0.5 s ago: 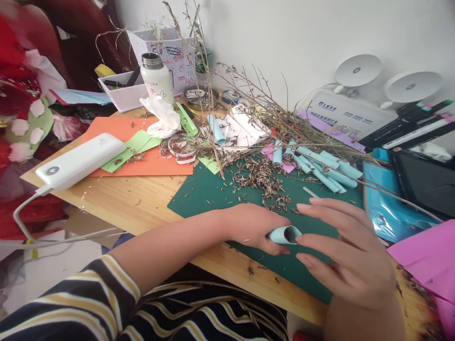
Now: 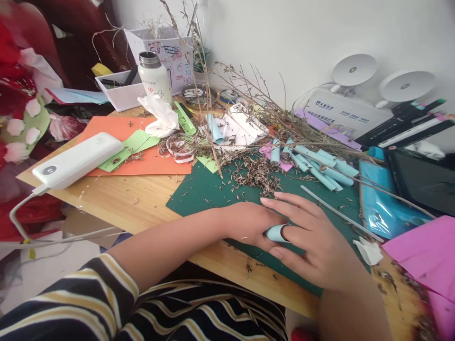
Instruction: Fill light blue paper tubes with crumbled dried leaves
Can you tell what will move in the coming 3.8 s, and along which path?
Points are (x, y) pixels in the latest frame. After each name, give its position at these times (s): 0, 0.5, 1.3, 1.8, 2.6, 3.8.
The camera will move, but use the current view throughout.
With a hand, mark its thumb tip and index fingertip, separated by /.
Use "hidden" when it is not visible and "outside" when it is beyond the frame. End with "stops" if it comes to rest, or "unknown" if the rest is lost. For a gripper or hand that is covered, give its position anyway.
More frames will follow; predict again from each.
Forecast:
pinch of crumbled dried leaves: hidden hidden hidden hidden (279, 189) (291, 223)
right hand: (277, 244)/(285, 246) (265, 238)/(265, 239) (314, 218)/(316, 223) (277, 244)/(276, 230) (268, 250)/(264, 233) (270, 230)/(270, 225)

